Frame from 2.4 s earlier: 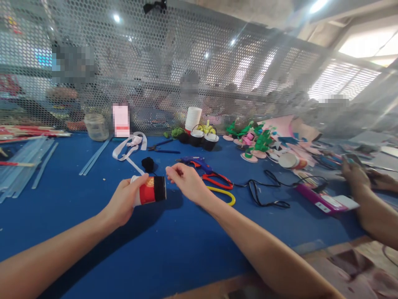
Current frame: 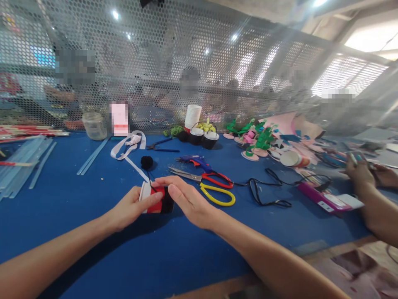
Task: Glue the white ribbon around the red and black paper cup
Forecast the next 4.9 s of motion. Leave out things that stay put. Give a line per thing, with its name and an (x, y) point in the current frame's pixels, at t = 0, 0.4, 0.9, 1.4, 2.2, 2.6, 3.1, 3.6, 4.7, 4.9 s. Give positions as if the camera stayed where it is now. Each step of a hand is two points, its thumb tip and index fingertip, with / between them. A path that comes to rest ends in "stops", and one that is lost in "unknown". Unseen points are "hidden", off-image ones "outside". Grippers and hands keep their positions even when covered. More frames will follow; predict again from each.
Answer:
red and white paper cup with black band: (156, 199) (153, 197) (151, 193) (152, 198) (152, 197) (151, 196) (153, 197) (152, 196) stops
blue hot glue gun: (197, 160) (197, 160) (197, 160) (197, 160) (197, 160) (197, 160) (197, 161) (197, 154) (189, 190) (189, 189)
left hand: (162, 193)/(157, 207) (158, 188)/(154, 201) (155, 185)/(151, 197) (159, 189)/(153, 205) (158, 186)/(154, 201) (156, 186)/(154, 199) (158, 192)/(144, 205) (158, 190)/(143, 203) (155, 184)/(156, 196) (155, 184)/(154, 198)
right hand: (169, 187)/(156, 183) (168, 189)/(168, 186) (184, 171)/(187, 174) (163, 198)/(164, 198) (164, 200)/(165, 201) (193, 162)/(194, 164) (201, 169)/(200, 165) (192, 166)/(193, 169) (189, 199)/(196, 205) (190, 201)/(197, 207)

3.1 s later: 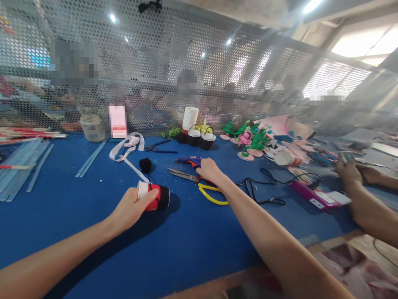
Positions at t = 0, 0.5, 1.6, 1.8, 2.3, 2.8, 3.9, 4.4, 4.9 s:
blue hot glue gun: (195, 162) (195, 155) (187, 188) (187, 188) (191, 183) (191, 181) (192, 183) (191, 189) (190, 193)
left hand: (158, 192)/(145, 205) (158, 190)/(143, 203) (155, 184)/(156, 196) (155, 184)/(154, 198) (158, 187)/(143, 200) (158, 192)/(142, 203) (158, 190)/(143, 202) (158, 187)/(146, 202) (158, 187)/(146, 200)
right hand: (199, 169)/(198, 166) (191, 167)/(191, 169) (188, 198)/(195, 204) (189, 200)/(196, 205) (191, 194)/(198, 199) (190, 192)/(199, 199) (192, 196)/(202, 204) (193, 200)/(204, 208) (195, 202)/(203, 207)

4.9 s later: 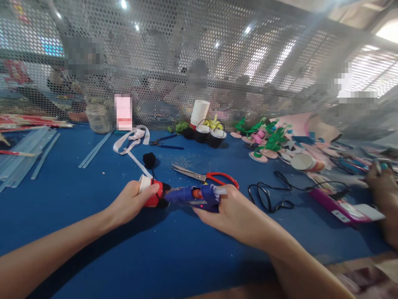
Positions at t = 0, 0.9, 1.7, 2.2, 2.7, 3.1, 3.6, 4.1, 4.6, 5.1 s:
blue hot glue gun: (196, 197) (199, 183) (193, 178) (199, 156) (198, 159) (202, 162) stops
ball of black yarn: (149, 160) (149, 160) (149, 160) (149, 160) (149, 160) (149, 160) (153, 168) stops
left hand: (160, 185)/(147, 199) (159, 189)/(142, 202) (160, 194)/(143, 207) (158, 192)/(141, 206) (157, 193)/(140, 206) (157, 196)/(148, 211) (158, 184)/(149, 200) (159, 193)/(146, 210) (159, 197)/(146, 214) (157, 199)/(141, 217)
right hand: (201, 206)/(210, 213) (197, 197)/(207, 205) (192, 190)/(200, 201) (197, 165)/(200, 169) (195, 157)/(199, 164) (146, 174)/(150, 186) (166, 162)/(168, 169) (166, 164)/(169, 172) (163, 168)/(166, 177) (159, 174)/(163, 183)

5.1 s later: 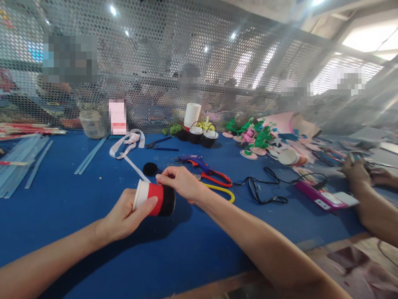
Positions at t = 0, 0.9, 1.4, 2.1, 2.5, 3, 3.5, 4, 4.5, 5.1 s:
red and white paper cup with black band: (154, 199) (149, 193) (153, 192) (153, 200) (153, 197) (151, 196) (149, 194) (148, 195) (148, 194) (151, 195)
blue hot glue gun: (196, 161) (196, 161) (196, 161) (196, 161) (196, 161) (191, 150) (189, 168) (183, 186) (180, 193) (184, 185)
left hand: (155, 199)/(141, 216) (149, 192)/(139, 210) (155, 183)/(158, 193) (162, 195)/(152, 206) (159, 190)/(147, 204) (158, 190)/(143, 204) (155, 182)/(151, 196) (154, 182)/(155, 192) (155, 181)/(155, 192) (156, 185)/(149, 200)
right hand: (156, 176)/(160, 184) (163, 166)/(163, 182) (164, 197)/(160, 179) (161, 198)/(151, 188) (193, 160)/(192, 160) (197, 161)/(199, 153) (189, 186)/(190, 189) (186, 198)/(190, 203) (187, 201)/(191, 205) (189, 195)/(192, 201)

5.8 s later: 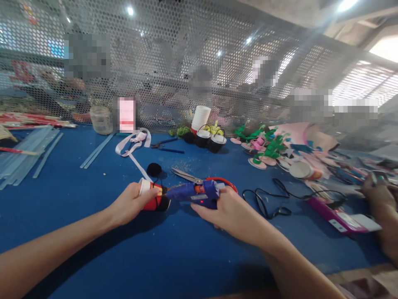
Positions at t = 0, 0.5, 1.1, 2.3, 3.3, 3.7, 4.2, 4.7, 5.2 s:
blue hot glue gun: (197, 192) (198, 185) (199, 186) (198, 194) (195, 180) (204, 157) (194, 166) (200, 166) (200, 166)
left hand: (161, 189)/(147, 203) (162, 194)/(144, 205) (161, 194)/(144, 206) (161, 189)/(148, 203) (161, 195)/(144, 208) (159, 194)/(144, 207) (159, 195)/(144, 209) (160, 199)/(146, 212) (161, 189)/(159, 197)
right hand: (194, 203)/(205, 213) (194, 197)/(201, 205) (194, 198)/(201, 206) (196, 204)/(204, 210) (192, 193)/(198, 203) (202, 163)/(205, 169) (192, 162)/(196, 168) (154, 180)/(156, 183) (172, 164)/(177, 169)

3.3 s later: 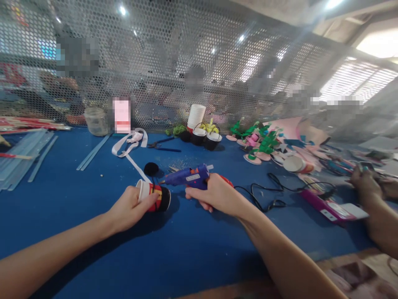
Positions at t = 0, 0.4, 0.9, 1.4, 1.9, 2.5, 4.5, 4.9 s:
red and white paper cup with black band: (154, 197) (151, 196) (150, 198) (152, 200) (152, 199) (158, 205) (144, 193) (142, 191)
blue hot glue gun: (190, 177) (199, 155) (190, 164) (196, 163) stops
left hand: (158, 194)/(142, 207) (156, 192)/(142, 206) (156, 193)/(142, 208) (157, 198)/(144, 211) (158, 187)/(156, 196) (163, 200)/(153, 213) (144, 176)/(145, 183) (146, 175)/(147, 190)
right hand: (188, 190)/(195, 200) (198, 160)/(201, 167) (188, 160)/(192, 166) (150, 179)/(153, 182) (167, 163)/(172, 167) (165, 167)/(170, 172) (152, 200)/(164, 198) (155, 189)/(165, 196)

